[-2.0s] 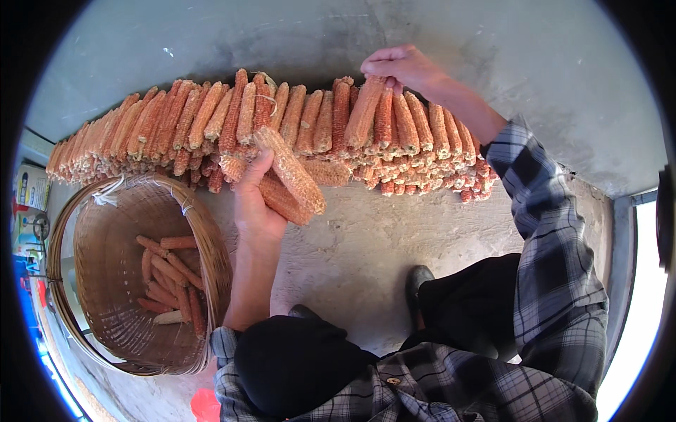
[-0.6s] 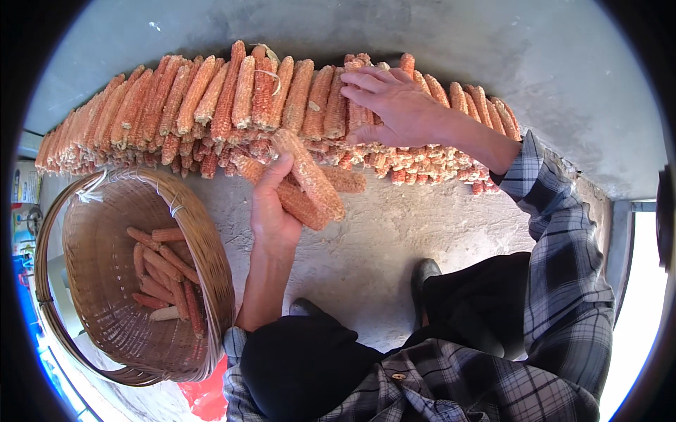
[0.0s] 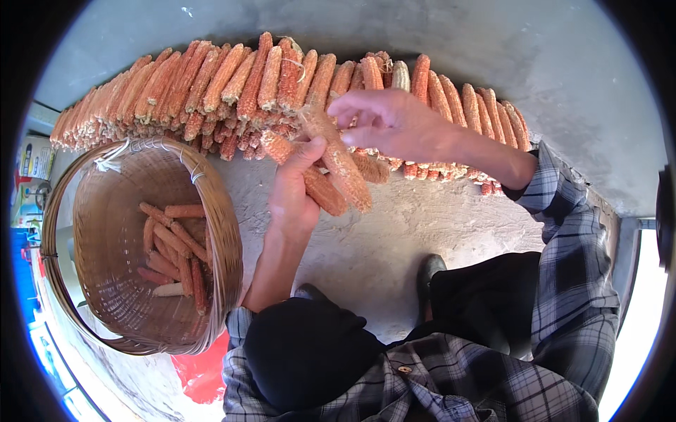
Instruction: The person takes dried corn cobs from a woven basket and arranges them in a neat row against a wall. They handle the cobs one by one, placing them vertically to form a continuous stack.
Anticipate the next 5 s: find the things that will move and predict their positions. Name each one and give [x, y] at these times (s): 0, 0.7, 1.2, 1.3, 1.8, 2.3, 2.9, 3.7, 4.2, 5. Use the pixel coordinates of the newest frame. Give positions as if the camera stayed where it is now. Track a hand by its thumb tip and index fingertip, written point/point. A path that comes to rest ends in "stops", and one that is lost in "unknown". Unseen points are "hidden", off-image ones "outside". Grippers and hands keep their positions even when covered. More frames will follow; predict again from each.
pale orange corn cob: [336, 158] [335, 74] [349, 88] [347, 88] [351, 100] stops
brownish speckled corn cob: [359, 166] [330, 160] [348, 161] [348, 157] [337, 157] [329, 68] [329, 87] [331, 90] [337, 76] [337, 76]
bright orange corn cob: [305, 173] [285, 174] [301, 173] [304, 173] [302, 167] [295, 173] [293, 175] [290, 104] [302, 65] hidden
left hand: [318, 139]/[324, 124] [298, 143]/[293, 133] [314, 144]/[312, 134] [316, 143]/[313, 132] [320, 137]/[314, 122] [299, 138]/[298, 127] [301, 144]/[303, 135] [292, 95]/[282, 71] [311, 57]/[297, 40] [318, 72]/[317, 54]
right hand: [347, 138]/[337, 108] [355, 68]/[324, 59] [372, 98]/[337, 94] [371, 98]/[336, 93] [346, 155]/[327, 122] [321, 69]/[340, 28] [304, 79]/[310, 55] [331, 80]/[327, 69] [324, 83]/[318, 70] [325, 92]/[325, 50]

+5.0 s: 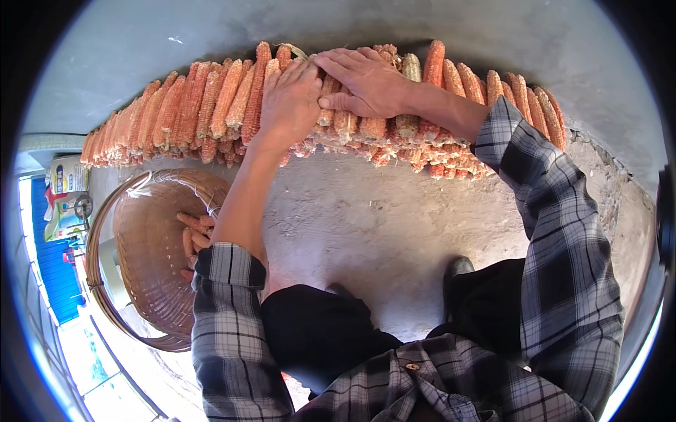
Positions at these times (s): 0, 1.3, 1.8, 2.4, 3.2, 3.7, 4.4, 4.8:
slender orange corn cob: hidden hidden hidden hidden hidden [122, 203] [417, 18] [472, 90]
thick peach corn cob: hidden hidden hidden hidden hidden [148, 227] [326, 147] [337, 147]
light peach corn cob: hidden hidden hidden hidden hidden [131, 225] [294, 137] [308, 140]
long dark orange corn cob: hidden hidden hidden hidden hidden [188, 258] [352, 187] [355, 187]
left hand: [315, 80]/[312, 59] [379, 131]/[372, 84] [156, 195]/[158, 184] [227, 243]/[212, 250] [236, 235]/[231, 238] [134, 237]/[157, 184] [325, 137]/[345, 102] [331, 138]/[347, 117]
right hand: [322, 104]/[317, 56] [361, 70]/[355, 51] [348, 104]/[330, 70] [354, 99]/[337, 63] [356, 99]/[337, 65] [326, 65]/[313, 26] [425, 13]/[413, 14] [466, 66]/[468, 76]

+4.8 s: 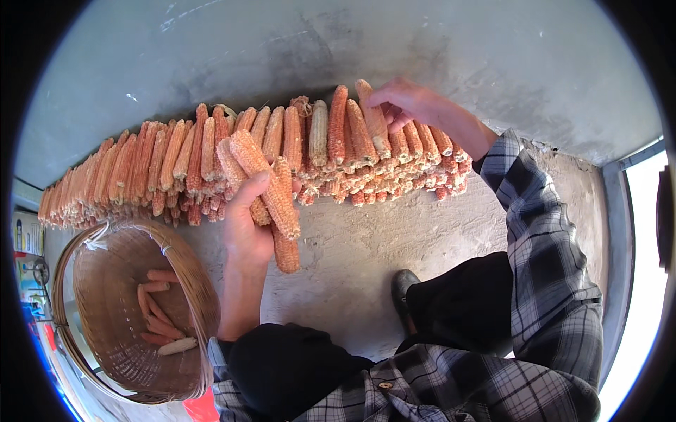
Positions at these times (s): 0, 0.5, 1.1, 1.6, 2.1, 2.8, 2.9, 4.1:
slender orange corn cob: [373, 119] [351, 125] stops
thick peach corn cob: [265, 184] [273, 190] [298, 182] [318, 75] [307, 120] [309, 132] [304, 132] [305, 127]
light peach corn cob: [242, 180] [251, 188] [272, 179] [249, 192] [247, 197] [253, 195] [245, 197] [278, 161]
long dark orange corn cob: [284, 215] [289, 222] [300, 243] [285, 232] [284, 230] [289, 224] [286, 224] [443, 72]
left hand: [259, 175]/[271, 159] [269, 181]/[279, 169] [302, 181]/[301, 163] [265, 187]/[271, 175] [262, 188]/[270, 178] [263, 187]/[273, 176] [254, 187]/[269, 173] [282, 168]/[295, 154]
right hand: [366, 101]/[371, 110] [342, 118]/[359, 120] [286, 162]/[295, 155] [306, 60]/[298, 47] [331, 134]/[293, 138] [322, 143]/[303, 141] [319, 142]/[298, 138] [433, 78]/[435, 84]

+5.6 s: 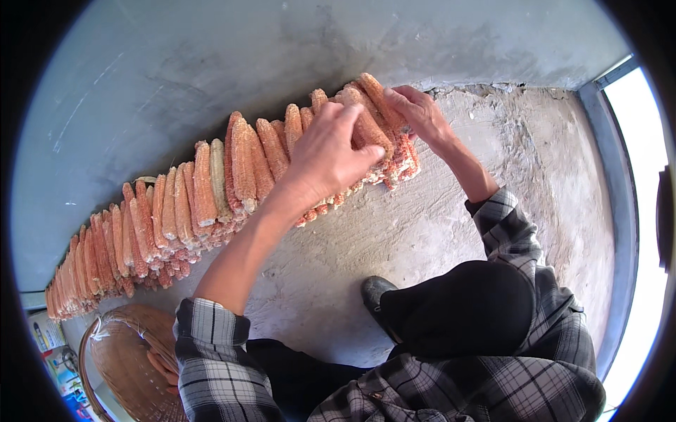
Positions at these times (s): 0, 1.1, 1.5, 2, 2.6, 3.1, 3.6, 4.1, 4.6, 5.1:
light peach corn cob: [364, 121] [345, 118] [349, 122] [341, 123] stops
long dark orange corn cob: [382, 102] [383, 103] [369, 107] [364, 109] [364, 109] [361, 108] [349, 107] stops
left hand: [379, 150]/[351, 106] [339, 76]/[327, 86] [356, 103]/[342, 90] [361, 109]/[359, 89] [370, 114]/[355, 87] [365, 101]/[348, 78] [117, 69]/[144, 58] [107, 320]/[113, 311] [203, 350]/[199, 344] [170, 341]/[159, 324]
right hand: [385, 92]/[390, 98] [386, 95]/[385, 98] [372, 92]/[375, 101] [409, 91]/[395, 92] [386, 96]/[380, 89] [383, 91]/[372, 85] [418, 56]/[396, 49] [401, 33]/[369, 29] [280, 70]/[274, 61] [256, 120]/[252, 108]

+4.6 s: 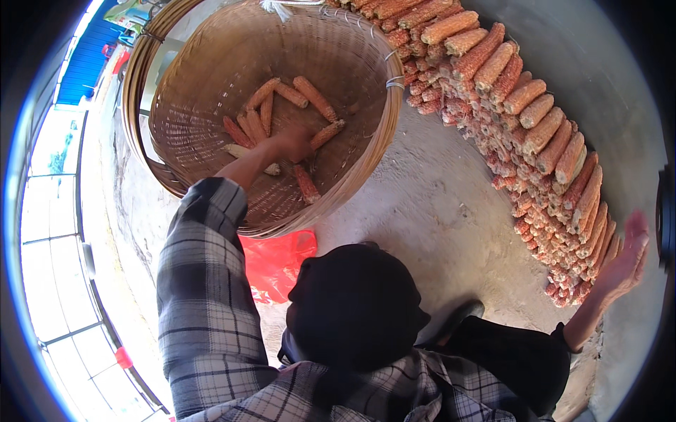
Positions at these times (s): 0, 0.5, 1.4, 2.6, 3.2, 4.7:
orange corn cob with pale end: hidden hidden [330, 3] [632, 263] [606, 242] [612, 246]
tapered orange corn cob: hidden hidden outside [653, 199] [608, 223] [603, 230]
rough golden-orange corn cob: hidden hidden [212, 18] [633, 196] [602, 207] [604, 206]
left hand: [308, 149]/[310, 141] [296, 105]/[312, 86] outside [652, 219]/[644, 203] [617, 232]/[607, 219] [611, 235]/[612, 197]
right hand: [645, 237]/[642, 214] [628, 226]/[625, 208] [590, 217]/[582, 197] [623, 267]/[640, 261] [603, 255]/[607, 244] [613, 270]/[625, 260]

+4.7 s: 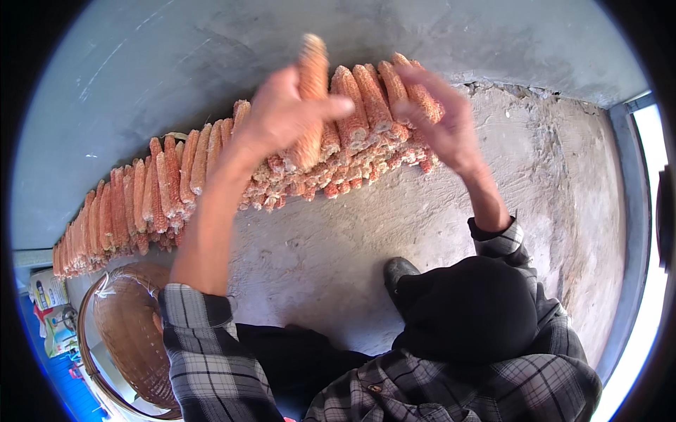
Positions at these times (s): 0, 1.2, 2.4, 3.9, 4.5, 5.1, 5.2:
rough golden-orange corn cob: [309, 102] [330, 112] [320, 108] hidden hidden [284, 131] [284, 131]
dark red corn cob: hidden hidden hidden [240, 334] [239, 342] [204, 235] [258, 206]
white corn cob: hidden hidden hidden [212, 352] [221, 345] [189, 284] [227, 228]
left hand: [343, 103]/[316, 75] [331, 150]/[325, 97] [332, 138]/[325, 103] [216, 359]/[210, 341] [227, 348]/[221, 336] [183, 263]/[171, 243] [228, 221]/[220, 195]
right hand: [403, 101]/[401, 71] [420, 88]/[417, 70] [364, 108]/[376, 64] [361, 108]/[343, 88] [362, 111]/[346, 92] [274, 243]/[245, 187] [267, 255]/[233, 207]

